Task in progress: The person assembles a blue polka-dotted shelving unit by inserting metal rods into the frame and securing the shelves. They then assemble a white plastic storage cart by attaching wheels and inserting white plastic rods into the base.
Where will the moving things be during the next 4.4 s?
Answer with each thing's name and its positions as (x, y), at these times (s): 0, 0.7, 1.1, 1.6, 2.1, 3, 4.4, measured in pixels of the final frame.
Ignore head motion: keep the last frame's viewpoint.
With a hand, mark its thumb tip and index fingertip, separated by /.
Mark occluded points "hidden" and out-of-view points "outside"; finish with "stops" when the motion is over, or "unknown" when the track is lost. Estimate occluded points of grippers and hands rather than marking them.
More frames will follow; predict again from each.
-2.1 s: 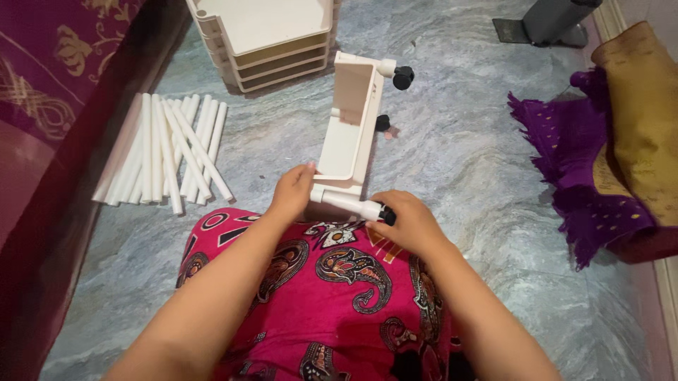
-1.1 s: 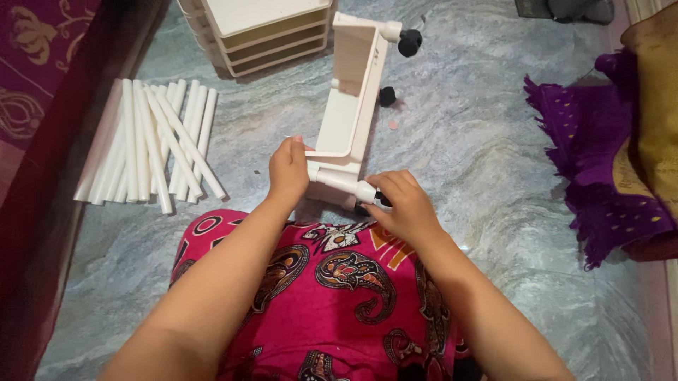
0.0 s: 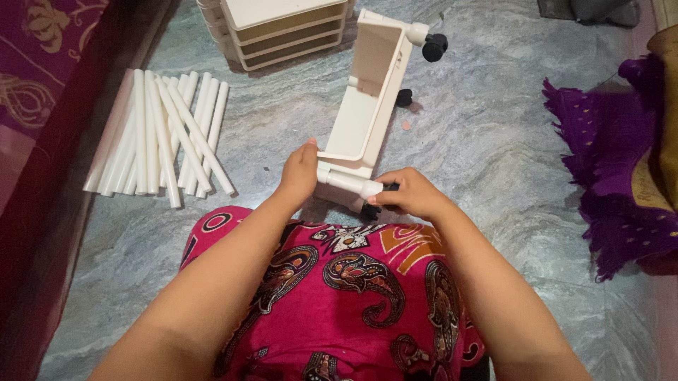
black caster wheel with white stem: (381, 189) (372, 191) (380, 190) (372, 190) (367, 185) (383, 193) (383, 198)
left hand: (312, 141)/(320, 157) (311, 144)/(320, 158) (312, 144)/(320, 156) (313, 144)/(319, 157) (314, 146)/(321, 156) (315, 149)/(325, 162) (322, 164)/(329, 184)
right hand: (371, 202)/(370, 197) (365, 206)/(378, 184) (369, 204)/(374, 193) (364, 205)/(378, 170) (365, 200)/(379, 184) (374, 206)/(381, 189) (365, 213)/(379, 209)

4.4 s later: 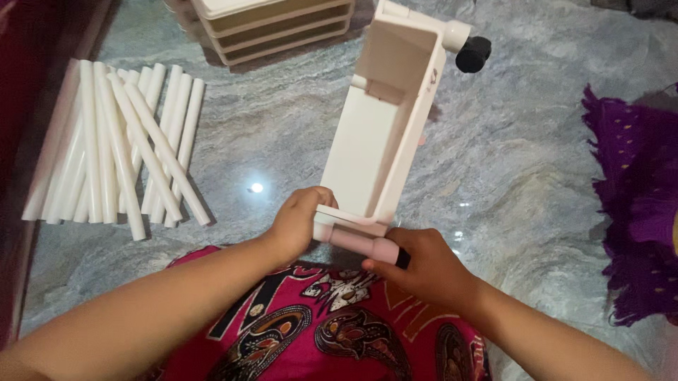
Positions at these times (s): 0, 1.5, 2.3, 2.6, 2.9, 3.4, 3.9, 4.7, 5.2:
white plastic cart base tray: (376, 132) (380, 133) (381, 120) (373, 128) (365, 133) (351, 149) (347, 154) (367, 157) (342, 174)
black caster wheel with white stem: (393, 254) (404, 224) (303, 206) (296, 201) (299, 210) (268, 207) stops
left hand: (320, 196)/(327, 220) (322, 180)/(344, 194) (294, 182)/(262, 119) (294, 185)/(262, 127) (305, 198)/(267, 144) (262, 142)/(232, 99) (253, 130)/(241, 75) (272, 125)/(259, 70) (251, 146)/(226, 104)
right hand: (369, 268)/(386, 258) (396, 134)/(404, 146) (373, 184)/(379, 160) (363, 191)/(366, 168) (363, 193)/(364, 175) (483, 147)/(488, 146) (445, 129)/(451, 135) (466, 139)/(473, 145) (389, 153)/(418, 127)

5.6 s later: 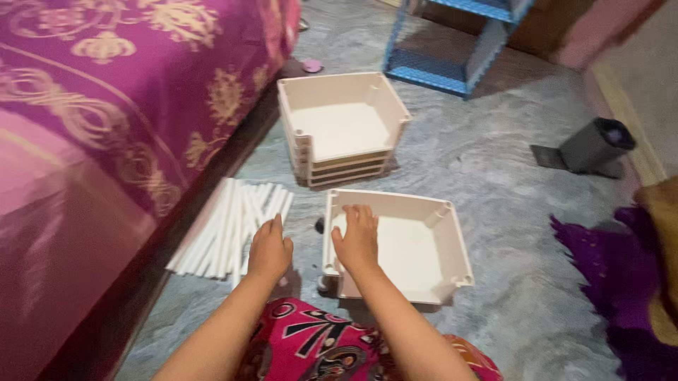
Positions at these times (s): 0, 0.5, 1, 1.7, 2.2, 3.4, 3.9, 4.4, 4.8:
white plastic cart base tray: (394, 248) (394, 248) (394, 248) (394, 248) (394, 248) (413, 233) (397, 219) stops
black caster wheel with white stem: (326, 285) (326, 285) (326, 285) hidden hidden (366, 303) (371, 291) stops
white plastic rod: (257, 208) (257, 208) (263, 216) (297, 200) (375, 213) (400, 246) (410, 241) (407, 245) (406, 247)
left hand: (285, 240)/(276, 215) (252, 256)/(249, 239) (258, 260)/(259, 244) (274, 254)/(283, 250) (323, 279)/(334, 250) (369, 288)/(374, 273) (376, 280)/(373, 269) stops
right hand: (336, 230)/(345, 208) (273, 240)/(274, 226) (270, 255)/(280, 247) (284, 234)/(288, 223) (347, 249)/(353, 235) (383, 280)/(386, 266) (386, 269)/(391, 258) (385, 271)/(389, 260) (391, 266)/(395, 240)

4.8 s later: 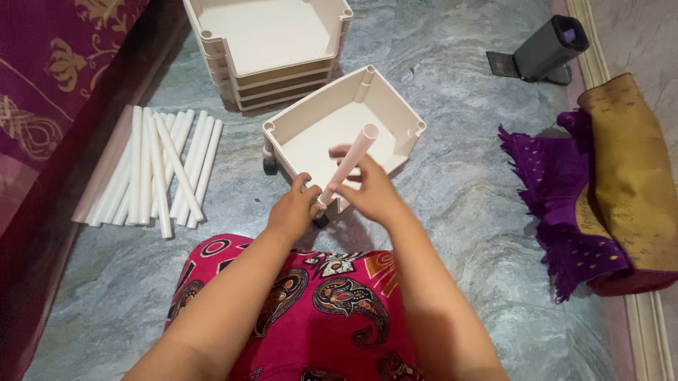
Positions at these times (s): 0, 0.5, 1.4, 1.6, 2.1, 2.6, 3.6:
black caster wheel with white stem: (320, 219) (318, 218) (319, 218) (319, 218) (325, 224) (333, 226) (344, 223)
white plastic rod: (347, 165) (344, 165) (343, 168) (345, 168) (352, 175) (376, 170) (389, 169)
left hand: (324, 210)/(317, 197) (323, 208)/(317, 195) (323, 207)/(318, 196) (323, 205)/(316, 195) (322, 210)/(321, 202) (338, 216)/(330, 206) (349, 217)/(340, 203)
right hand: (331, 185)/(334, 157) (327, 179)/(336, 164) (336, 114)/(345, 150) (348, 109)/(338, 140) (336, 142)/(361, 164) (374, 118)/(371, 151) (364, 145)/(381, 163)

